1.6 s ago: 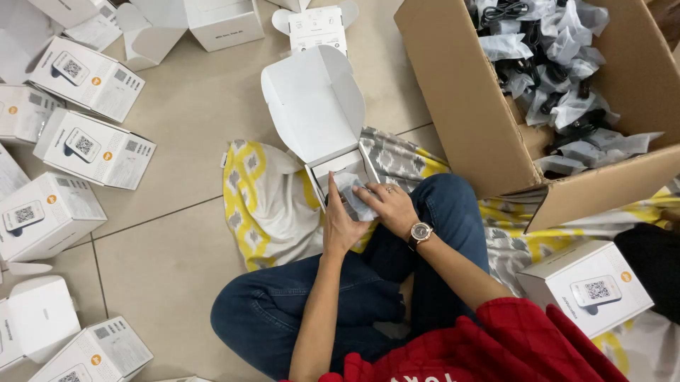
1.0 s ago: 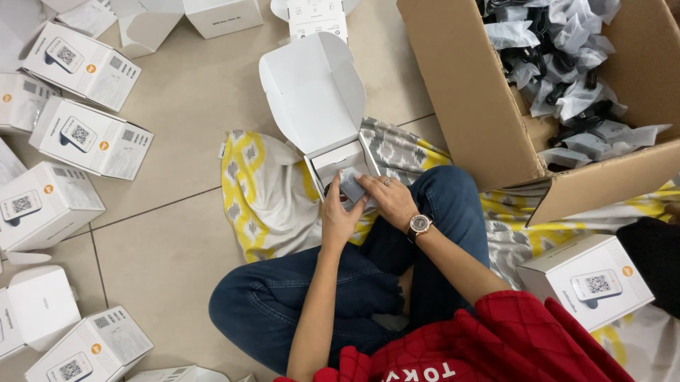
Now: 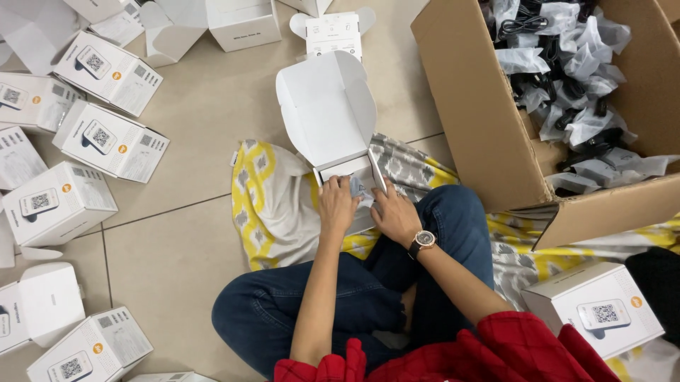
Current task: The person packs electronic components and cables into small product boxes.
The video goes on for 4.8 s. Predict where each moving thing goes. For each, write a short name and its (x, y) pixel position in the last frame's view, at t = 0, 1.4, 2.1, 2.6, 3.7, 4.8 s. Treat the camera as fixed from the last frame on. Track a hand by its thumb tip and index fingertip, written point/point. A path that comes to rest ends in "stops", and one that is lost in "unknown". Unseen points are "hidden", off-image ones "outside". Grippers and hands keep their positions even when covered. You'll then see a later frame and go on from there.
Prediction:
left hand: (362, 198)/(346, 177) (360, 200)/(351, 179) (353, 195)/(342, 180) (362, 212)/(353, 203) (363, 224)/(361, 180) (355, 204)/(346, 171)
right hand: (372, 209)/(374, 189) (370, 213)/(374, 195) (368, 215)/(375, 196) (369, 212)/(392, 172) (374, 212)/(380, 177) (372, 212)/(382, 177)

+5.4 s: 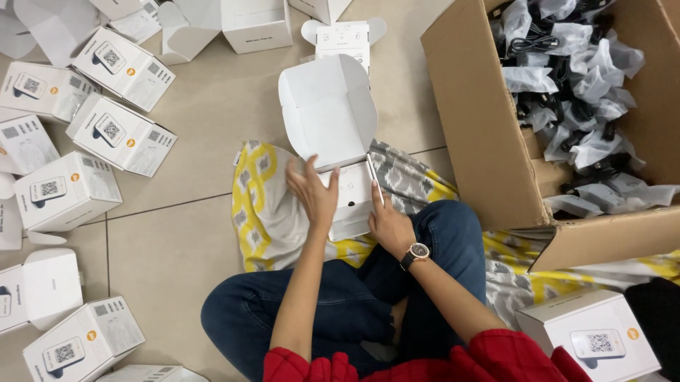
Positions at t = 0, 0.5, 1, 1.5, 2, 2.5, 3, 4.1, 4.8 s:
white product box with QR picture: (350, 193) (351, 191) (364, 196) (368, 196) (361, 196) (364, 192) (352, 194) (354, 195) (351, 187)
left hand: (339, 171)/(313, 157) (343, 202)/(319, 180) (350, 218)/(341, 209) (361, 219)/(350, 208) (356, 216)/(331, 188) (303, 219)/(300, 213) (346, 205)/(334, 211) (362, 229)/(336, 212) (354, 229)/(323, 217)
right hand: (371, 215)/(378, 181) (371, 215)/(391, 184) (385, 205)/(393, 196) (393, 209)/(394, 204) (388, 212)/(386, 207) (464, 157)/(436, 148) (371, 202)/(379, 205) (362, 219)/(377, 198) (363, 229)/(381, 203)

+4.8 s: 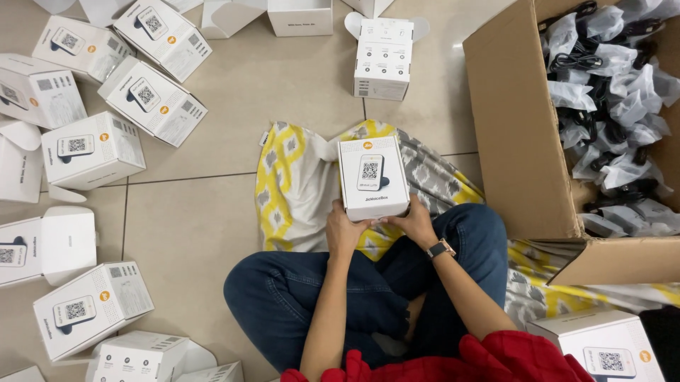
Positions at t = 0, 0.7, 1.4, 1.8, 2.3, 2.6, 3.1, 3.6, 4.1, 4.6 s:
white product box with QR picture: (373, 178) (372, 176) (666, 322) (658, 370) (626, 349) (626, 349) hidden hidden hidden hidden
white product box with QR picture: (92, 308) (92, 308) (92, 308) (92, 308) (92, 308) (92, 308) (79, 300) (209, 229) (228, 220) (254, 162)
left hand: (375, 220)/(344, 204) (360, 209)/(348, 201) (638, 340)/(614, 281) (608, 360)/(583, 322) (478, 277)/(489, 258) (300, 225)/(288, 209) (155, 285)/(101, 300) (173, 247)/(136, 256) (196, 249)/(207, 250) (224, 199)/(225, 193)
right hand: (383, 221)/(402, 197) (405, 198)/(405, 190) (664, 371)/(659, 358) outside (461, 251)/(477, 227) (302, 246)/(302, 221) (197, 266)/(205, 235) (218, 222)/(257, 201) (275, 192)/(281, 194) (312, 159)/(309, 151)

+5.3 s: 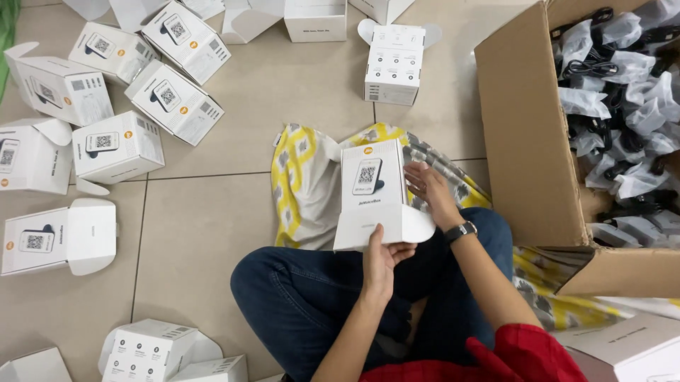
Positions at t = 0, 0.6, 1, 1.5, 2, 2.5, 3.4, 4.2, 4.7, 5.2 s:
white product box with QR picture: (374, 191) (369, 201) (369, 200) (364, 192) (365, 195) (370, 195) (368, 185) (362, 200) stops
bagged charger with black cable: (583, 103) (583, 103) (583, 103) (583, 103) (583, 103) (583, 103) (583, 103) (583, 103) (561, 85) (579, 89)
left hand: (377, 226)/(401, 228) (393, 234)/(414, 234) (393, 217)/(405, 214) (373, 196)/(355, 165) (370, 201)/(361, 174) (370, 211)/(371, 208) (387, 187)/(384, 182) (591, 186)/(575, 192) (591, 186)/(581, 190) (595, 185)/(582, 192)
right hand: (421, 166)/(408, 166) (405, 227)/(389, 227) (392, 228)/(384, 222) (364, 227)/(377, 204) (365, 226)/(374, 209) (374, 226)/(378, 227) (400, 204)/(398, 206) (577, 125)/(592, 87) (574, 107)/(580, 78) (580, 112)/(589, 100)

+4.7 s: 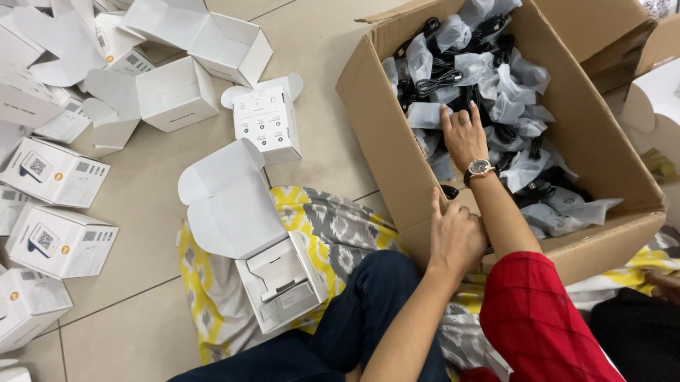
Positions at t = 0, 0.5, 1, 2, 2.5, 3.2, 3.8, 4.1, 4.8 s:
bagged charger with black cable: (429, 115) (443, 119) (379, 189) (231, 324) (245, 315) (247, 324) (245, 331) (255, 311) (256, 305)
left hand: (478, 223)/(473, 225) (480, 223)/(474, 228) (398, 252)/(415, 244) (195, 313)/(219, 291) (233, 304)/(245, 289) (227, 308)/(232, 306) (213, 316)/(218, 312) (239, 315)/(236, 309) (276, 316)/(247, 294)
right hand: (452, 130)/(445, 102) (454, 138)/(459, 123) (400, 188)/(388, 185) (263, 312)/(262, 289) (257, 321)/(260, 302) (258, 325)/(262, 303) (261, 325)/(267, 308) (278, 291)/(276, 281) (268, 280)/(280, 253)

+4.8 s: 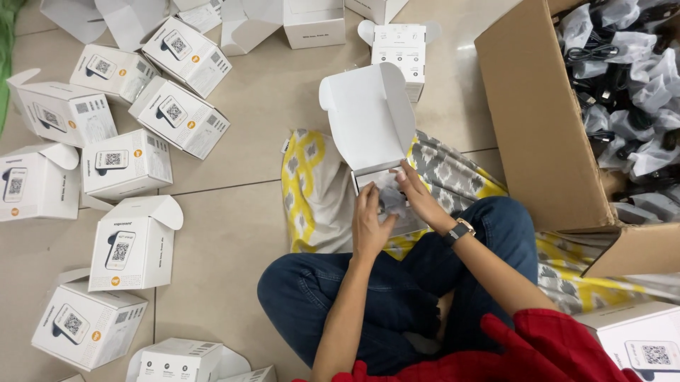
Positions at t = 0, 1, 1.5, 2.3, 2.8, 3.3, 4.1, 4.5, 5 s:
left hand: (395, 213)/(375, 186) (388, 204)/(380, 182) (386, 206)/(383, 183) (386, 200)/(381, 180) (383, 205)/(380, 203) (380, 188)/(372, 189) (381, 215)/(380, 180) (375, 197)/(374, 178) (375, 166)/(345, 148)
right hand: (401, 176)/(403, 163) (406, 203)/(399, 181) (404, 203)/(399, 182) (402, 201)/(401, 179) (401, 200)/(408, 171) (394, 211)/(392, 195) (401, 208)/(404, 177) (397, 210)/(396, 187) (395, 208)/(419, 173)

